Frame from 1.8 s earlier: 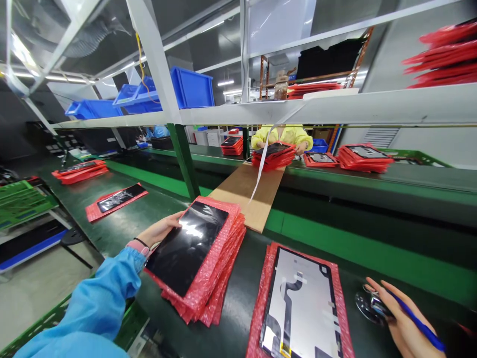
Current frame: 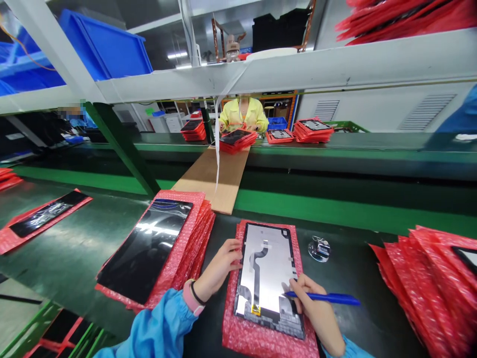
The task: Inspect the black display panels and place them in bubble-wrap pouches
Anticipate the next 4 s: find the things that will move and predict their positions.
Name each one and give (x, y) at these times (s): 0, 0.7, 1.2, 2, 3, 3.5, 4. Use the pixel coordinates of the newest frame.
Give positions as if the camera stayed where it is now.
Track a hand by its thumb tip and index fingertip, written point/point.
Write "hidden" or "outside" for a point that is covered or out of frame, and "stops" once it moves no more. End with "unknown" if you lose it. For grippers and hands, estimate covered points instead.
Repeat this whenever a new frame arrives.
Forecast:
blue pen: (324, 297) (323, 301) (376, 301) (394, 268) hidden hidden hidden
black display panel: (268, 276) (276, 283) (293, 273) hidden hidden (301, 153) (270, 178)
left hand: (245, 255)/(242, 245) (250, 251)/(250, 250) (257, 245)/(257, 227) (260, 198)/(260, 187) (292, 247)/(309, 234) (253, 192)/(253, 199) (224, 186)/(225, 183)
right hand: (289, 278)/(300, 299) (292, 279)/(294, 296) (344, 259)/(324, 254) (326, 224)/(311, 211) unknown

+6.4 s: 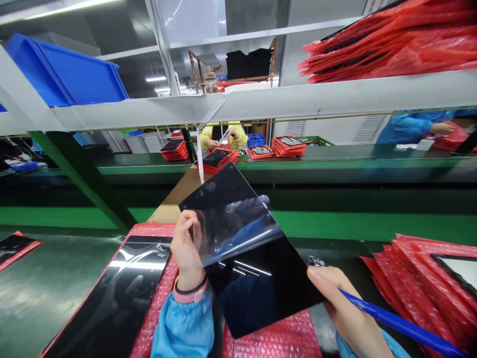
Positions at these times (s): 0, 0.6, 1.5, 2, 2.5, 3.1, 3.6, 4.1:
blue pen: (395, 321) (344, 310) (371, 288) (389, 273) (374, 258) (364, 253) (370, 256) (375, 259)
black display panel: (247, 251) (264, 271) (288, 274) (305, 275) (303, 273) (296, 273) (305, 278) (312, 280)
left hand: (194, 219)/(197, 225) (213, 233)/(226, 232) (243, 257)/(256, 263) (262, 280)/(219, 231) (268, 277)/(255, 231) (279, 297)/(246, 221) (272, 310)/(253, 240) (286, 333)/(271, 256)
right hand: (311, 272)/(299, 277) (285, 271)/(280, 248) unknown

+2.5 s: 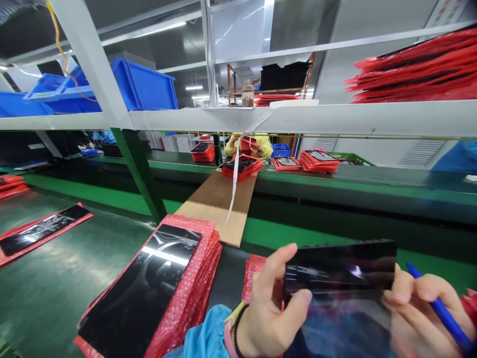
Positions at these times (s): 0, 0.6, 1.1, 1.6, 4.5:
blue pen: (441, 310) (424, 301) (434, 307) (442, 311) (424, 306)
black display panel: (343, 303) (333, 301) (346, 309) (354, 314) (325, 312)
left hand: (305, 296)/(293, 245) (320, 320)/(282, 233) (314, 331)/(297, 254) outside/(312, 275) (274, 240)/(278, 218)
right hand: (394, 286)/(417, 299) (382, 276)/(394, 282) (400, 300)/(415, 295) (412, 308)/(426, 299) (365, 277)/(378, 261)

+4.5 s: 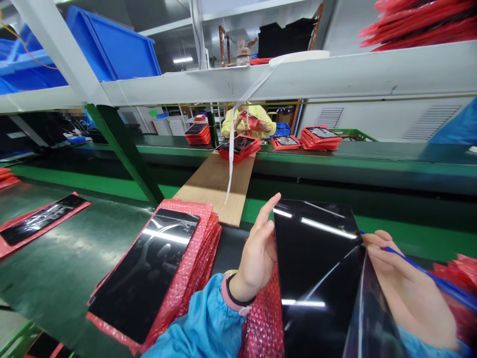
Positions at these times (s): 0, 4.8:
blue pen: (425, 274) (397, 259)
left hand: (273, 219)/(278, 196) (260, 252)/(299, 243)
right hand: (366, 250)/(380, 233) (359, 250)/(371, 240)

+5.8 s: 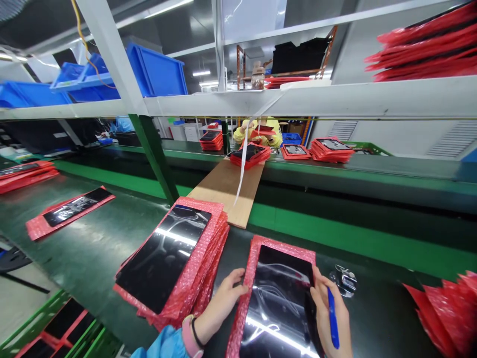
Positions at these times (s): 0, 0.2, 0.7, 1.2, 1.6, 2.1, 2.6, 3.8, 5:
blue pen: (332, 316) (333, 318) (373, 293) (388, 303) (379, 321) (350, 345) (342, 352) (406, 356) hidden
black display panel: (279, 306) (279, 304) (270, 306) (233, 291) (170, 250) (168, 247) (170, 244) stops
red bubble-wrap pouch: (276, 303) (276, 302) (272, 304) (236, 287) (178, 253) (175, 253) stops
black display panel: hidden hidden hidden (297, 311) (297, 311) (297, 311) (284, 306) (301, 277) (346, 259)
left hand: (250, 289)/(250, 273) (253, 287)/(252, 279) (260, 278)/(254, 271) (218, 250)/(211, 228) (171, 219)/(175, 207) (174, 219)/(174, 211) (256, 300)/(253, 279) (271, 252)/(265, 231) (298, 255)/(323, 255)
right hand: (313, 282)/(319, 277) (308, 286)/(310, 280) (352, 266)/(351, 260) (364, 272)/(358, 266) (352, 290)/(355, 277) (327, 311)/(314, 312) (294, 323)/(312, 345) (369, 299)/(347, 287) unknown

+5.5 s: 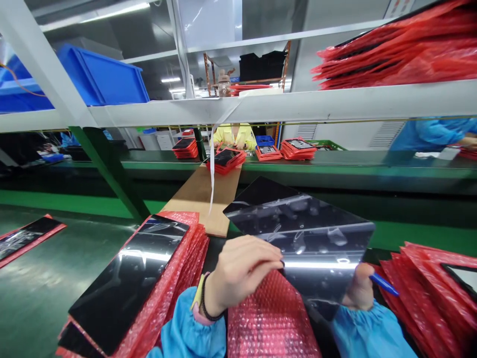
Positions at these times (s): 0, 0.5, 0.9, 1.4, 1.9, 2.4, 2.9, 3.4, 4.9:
blue pen: (382, 283) (369, 270) (338, 262) (366, 280) (349, 282) (332, 283) (347, 298) (376, 310) (331, 295)
black display panel: (302, 239) (310, 229) (267, 224) (284, 223) (290, 225) (257, 209) (259, 229) (253, 237) (268, 262)
left hand: (288, 280)/(298, 278) (295, 284)/(307, 286) (292, 261)/(304, 266) (258, 233)/(262, 234) (224, 212)/(224, 212) (202, 222)/(205, 221) (198, 210)/(199, 210) (197, 210)/(197, 211) (226, 232)/(241, 236)
right hand: (366, 258)/(305, 243) (341, 250)/(306, 226) (316, 243)/(300, 225) (327, 250)/(322, 223) unknown

